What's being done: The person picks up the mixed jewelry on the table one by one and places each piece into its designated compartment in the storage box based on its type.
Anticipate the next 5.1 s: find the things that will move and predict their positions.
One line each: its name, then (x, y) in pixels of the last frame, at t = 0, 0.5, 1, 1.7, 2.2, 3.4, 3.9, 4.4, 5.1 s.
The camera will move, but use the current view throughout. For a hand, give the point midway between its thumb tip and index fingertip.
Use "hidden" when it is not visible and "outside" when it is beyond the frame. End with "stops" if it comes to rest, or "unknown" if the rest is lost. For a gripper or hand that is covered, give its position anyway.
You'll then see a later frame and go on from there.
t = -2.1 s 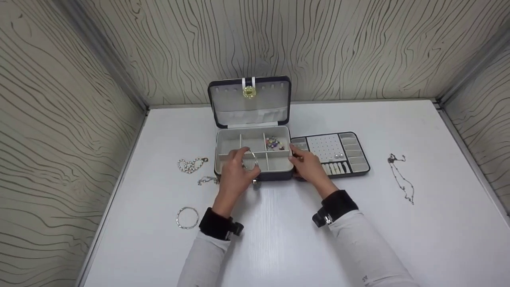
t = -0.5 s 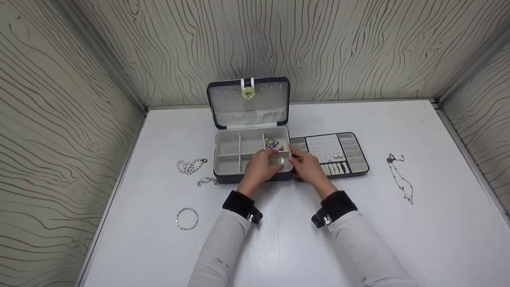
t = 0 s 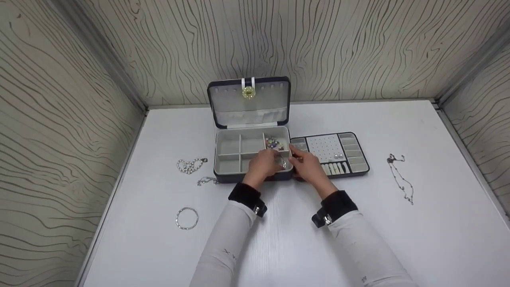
silver bangle: (186, 218) (186, 218) (186, 218) (186, 218) (186, 218) (189, 217) (190, 207) (195, 198) (204, 187)
left hand: (287, 169) (287, 169) (288, 169) (274, 164) (230, 169) (196, 214) (199, 212) (205, 201) (215, 191)

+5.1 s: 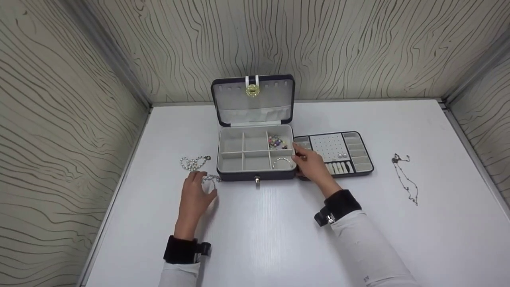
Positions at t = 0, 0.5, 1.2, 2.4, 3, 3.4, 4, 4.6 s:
silver bangle: (207, 185) (231, 173) (256, 159) (260, 163) stops
left hand: (218, 188) (244, 177) (268, 162) (269, 168) (268, 172) (270, 174) (268, 166) (227, 162)

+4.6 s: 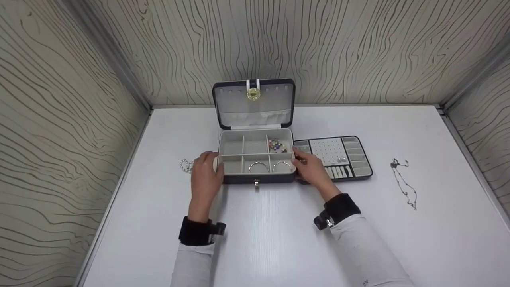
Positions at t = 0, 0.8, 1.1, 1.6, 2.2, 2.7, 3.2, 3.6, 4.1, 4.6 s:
white pearl bracelet: (186, 166) (186, 166) (194, 166) (195, 166) (185, 162) (188, 154) (220, 145) (250, 146) (257, 136) (257, 147)
left hand: (226, 165) (196, 175) (196, 174) (195, 175) (182, 157) (182, 146) (218, 139) (248, 140) (258, 131) (258, 146)

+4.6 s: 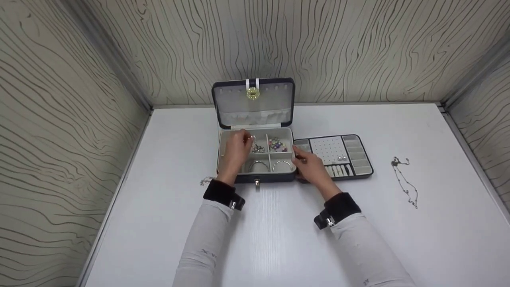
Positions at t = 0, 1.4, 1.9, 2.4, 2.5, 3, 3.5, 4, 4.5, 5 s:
white pearl bracelet: (257, 146) (260, 162) stops
dark jewelry box with gold clasp: (255, 131) (255, 131) (255, 131) (255, 131) (255, 131) (256, 141) stops
left hand: (258, 145) (253, 155) (222, 159) (227, 167) (228, 166) (227, 176) (212, 181) stops
right hand: (299, 159) (299, 159) (299, 159) (299, 159) (299, 160) (301, 169) (301, 177) stops

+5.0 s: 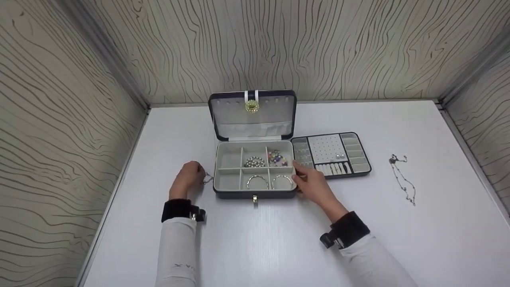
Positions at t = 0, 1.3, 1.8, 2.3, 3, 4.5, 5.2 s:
short silver chain: (207, 178) (197, 160) (204, 159) (218, 155) (237, 146) (265, 124) (268, 121)
left hand: (209, 181) (203, 152) (210, 151) (224, 149) (245, 139) (273, 115) (272, 115)
right hand: (299, 175) (299, 175) (299, 175) (298, 170) (282, 141) (282, 145) (284, 144)

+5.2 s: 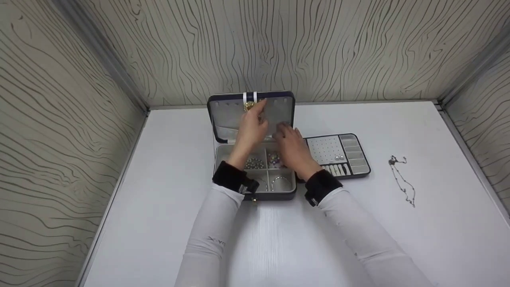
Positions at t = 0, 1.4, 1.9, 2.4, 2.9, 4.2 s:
left hand: (271, 116) (276, 117) (276, 119) (274, 121) (273, 123) (217, 168)
right hand: (283, 146) (285, 149) (285, 148) (284, 145) (283, 144) (340, 163)

